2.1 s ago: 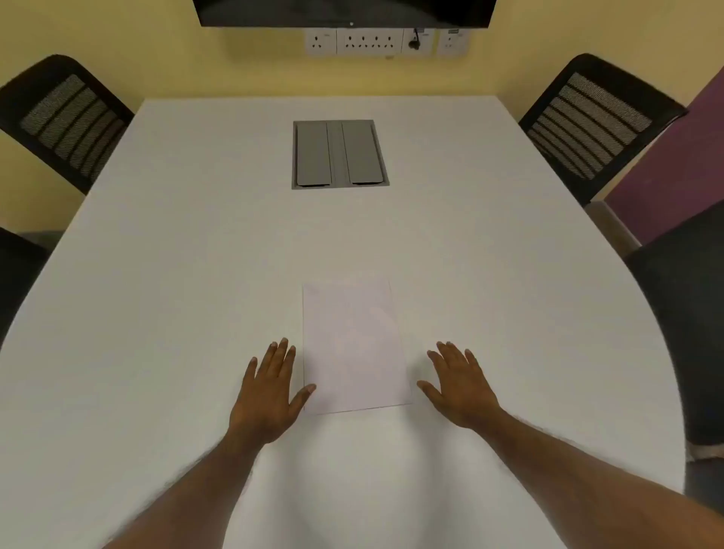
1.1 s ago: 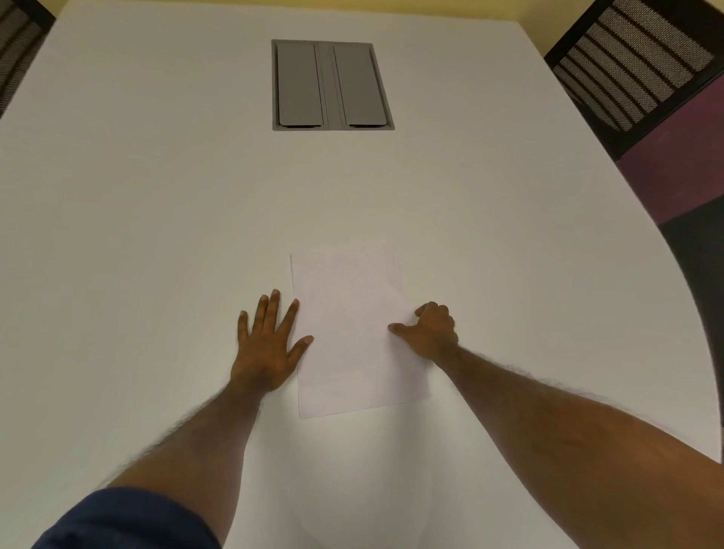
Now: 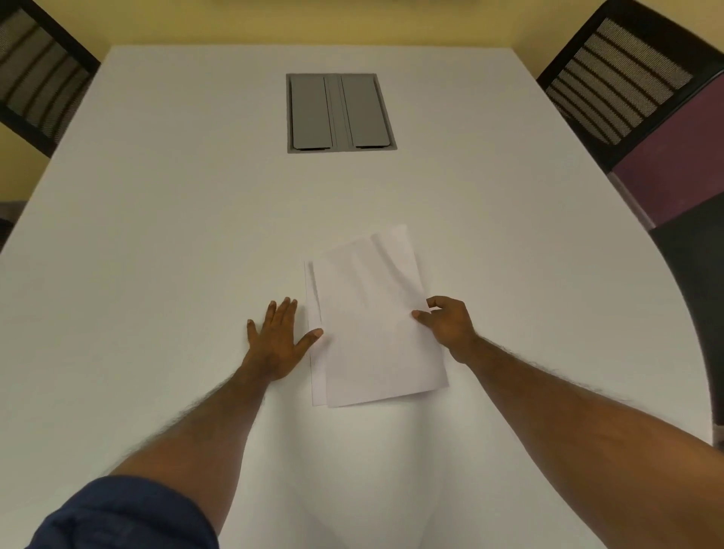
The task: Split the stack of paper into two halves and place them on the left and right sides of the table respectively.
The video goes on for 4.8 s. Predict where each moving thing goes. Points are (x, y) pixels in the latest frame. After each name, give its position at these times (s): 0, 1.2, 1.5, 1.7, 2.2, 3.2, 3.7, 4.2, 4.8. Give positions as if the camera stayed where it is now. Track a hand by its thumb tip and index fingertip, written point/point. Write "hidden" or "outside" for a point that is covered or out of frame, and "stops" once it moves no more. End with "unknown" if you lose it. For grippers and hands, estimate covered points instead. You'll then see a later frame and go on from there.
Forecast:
white paper sheets: (374, 318) (277, 415) (249, 425) (213, 410) (121, 375) (126, 298) (140, 280) (147, 277) (145, 277)
left hand: (317, 329)/(290, 301) (193, 391)/(188, 418) (170, 393)/(172, 413) (141, 371)/(143, 390) (73, 319)/(60, 335) (89, 271)/(92, 242) (100, 299)/(107, 263) (98, 308)/(106, 266) (67, 306)/(95, 270)
right hand: (411, 316)/(419, 312) (348, 429)/(356, 446) (313, 440)/(323, 459) (267, 433)/(271, 445) (158, 401)/(161, 413) (123, 328)/(123, 339) (129, 308)/(125, 322) (145, 309)/(191, 285) (158, 331)/(214, 299)

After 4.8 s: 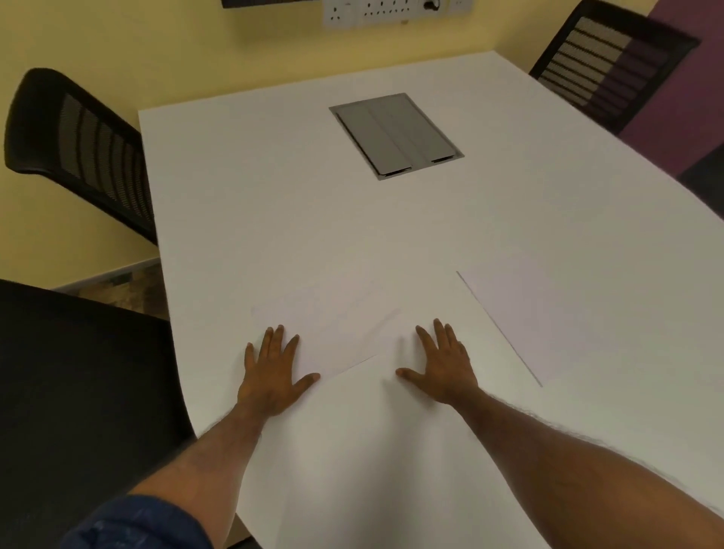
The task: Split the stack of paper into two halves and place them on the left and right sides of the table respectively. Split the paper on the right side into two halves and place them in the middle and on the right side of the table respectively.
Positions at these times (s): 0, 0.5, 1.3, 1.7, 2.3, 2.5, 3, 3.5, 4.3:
left hand: (318, 370)/(292, 333) (393, 406)/(350, 352) (549, 415)/(483, 374) (541, 372)/(481, 341) (520, 342)/(488, 319) (512, 335)/(482, 310) (506, 339)/(481, 314) (510, 339)/(483, 314) (514, 340)/(475, 316)
right hand: (398, 366)/(422, 324) (505, 392)/(539, 344) (637, 403)/(639, 354) (628, 359)/(629, 319) (580, 313)/(574, 286) (571, 307)/(567, 288) (547, 302)/(552, 289) (544, 293)/(551, 281) (561, 284)/(565, 285)

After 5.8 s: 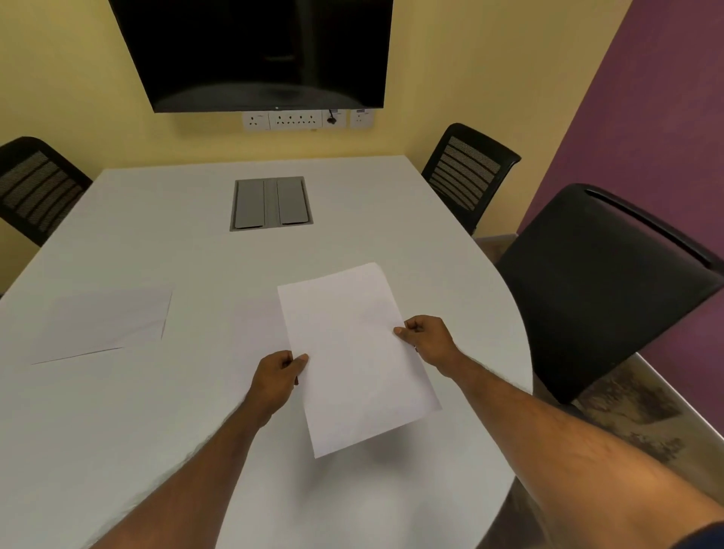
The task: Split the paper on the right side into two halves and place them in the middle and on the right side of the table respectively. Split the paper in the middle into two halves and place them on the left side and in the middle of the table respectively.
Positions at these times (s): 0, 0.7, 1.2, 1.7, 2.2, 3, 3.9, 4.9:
white paper sheets: (354, 357) (433, 337) (446, 330) (442, 324) (433, 316) (433, 317) (445, 315) (445, 315)
left hand: (304, 356)/(297, 377) (399, 349)/(399, 363) (398, 333)/(397, 338) (413, 342)/(397, 338) (417, 336)/(392, 333) (419, 343)/(395, 325) (363, 392)/(313, 375) (234, 410)/(213, 383)
right hand: (396, 331)/(405, 339) (459, 306)/(463, 309) (464, 293)/(464, 294) (447, 290)/(445, 291) (446, 307)/(442, 288) (449, 314)/(444, 290) (424, 348)/(417, 314) (343, 384)/(349, 348)

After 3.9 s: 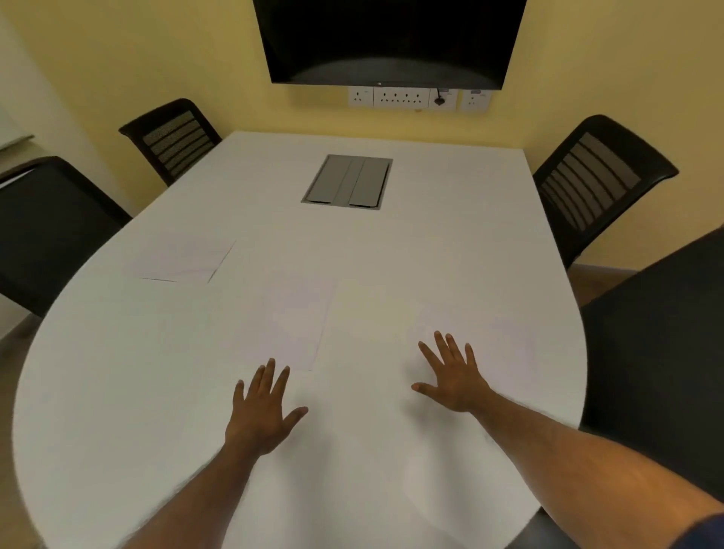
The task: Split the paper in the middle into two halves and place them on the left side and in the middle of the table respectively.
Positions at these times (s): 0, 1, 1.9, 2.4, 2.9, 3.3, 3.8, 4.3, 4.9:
white paper sheets: (285, 320) (285, 320) (285, 320) (285, 320) (285, 320) (283, 317) (278, 313) (256, 299) (190, 307)
left hand: (304, 403)/(282, 364) (188, 369)/(197, 338) (221, 320)/(224, 299) (241, 321)/(245, 295) (248, 325)/(253, 299) (248, 325)/(253, 299) (247, 326)/(249, 298) (231, 297)/(228, 287) (169, 296)/(167, 308)
right hand: (414, 381)/(424, 339) (312, 384)/(337, 350) (295, 327)/(319, 314) (299, 324)/(332, 314) (299, 327)/(328, 316) (305, 313)/(329, 312) (307, 314)/(312, 316) (288, 297)/(293, 299) (230, 312)/(235, 310)

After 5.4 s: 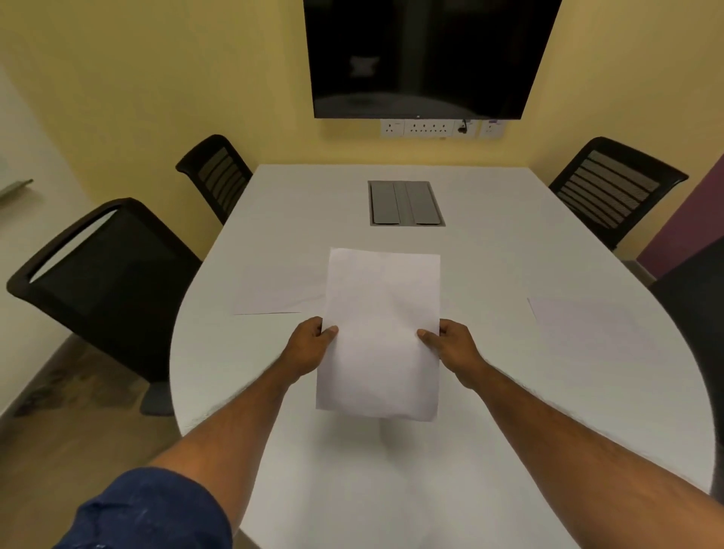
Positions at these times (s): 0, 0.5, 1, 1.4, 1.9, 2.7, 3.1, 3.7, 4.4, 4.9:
white paper sheets: (380, 334) (278, 332) (215, 311) (192, 261) (175, 230) (153, 194) (170, 171) (197, 149) (251, 165) (280, 180)
left hand: (334, 326)/(334, 336) (242, 311)/(249, 321) (189, 297)/(198, 301) (169, 251)/(172, 259) (162, 220)/(166, 226) (154, 183)/(157, 191) (177, 161)/(177, 169) (210, 143)/(204, 145) (258, 156)/(268, 155) (285, 174)/(294, 175)
right hand: (420, 332)/(417, 330) (324, 339)/(327, 338) (262, 320)/(263, 317) (234, 271)/(238, 269) (210, 242)/(215, 244) (179, 212)/(180, 212) (188, 186)/(193, 189) (209, 166)/(207, 177) (261, 184)/(255, 185) (286, 193)/(290, 197)

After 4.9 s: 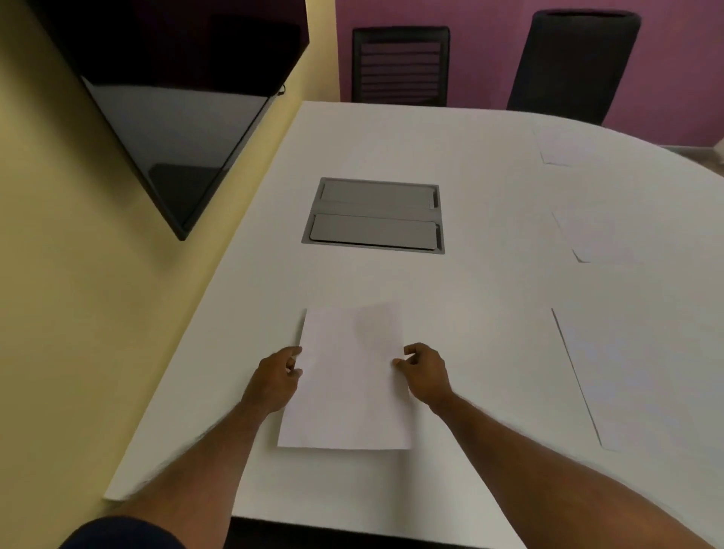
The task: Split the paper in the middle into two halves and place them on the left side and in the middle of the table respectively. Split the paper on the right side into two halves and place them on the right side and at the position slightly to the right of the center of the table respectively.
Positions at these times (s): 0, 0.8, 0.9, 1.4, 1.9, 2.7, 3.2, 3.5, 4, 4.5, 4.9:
white paper sheets: (350, 375) (334, 363) (338, 367) (338, 367) (338, 367) (338, 367) hidden hidden hidden hidden hidden
left hand: (297, 372)/(299, 351) (311, 382)/(302, 347) (310, 384)/(301, 348) (313, 376)/(303, 337) (382, 418)/(344, 352) outside/(591, 478) outside outside outside outside outside
right hand: (395, 361)/(401, 356) (366, 379)/(384, 347) (365, 382)/(385, 347) (395, 386)/(414, 342) (496, 418)/(512, 348) outside outside outside outside outside outside

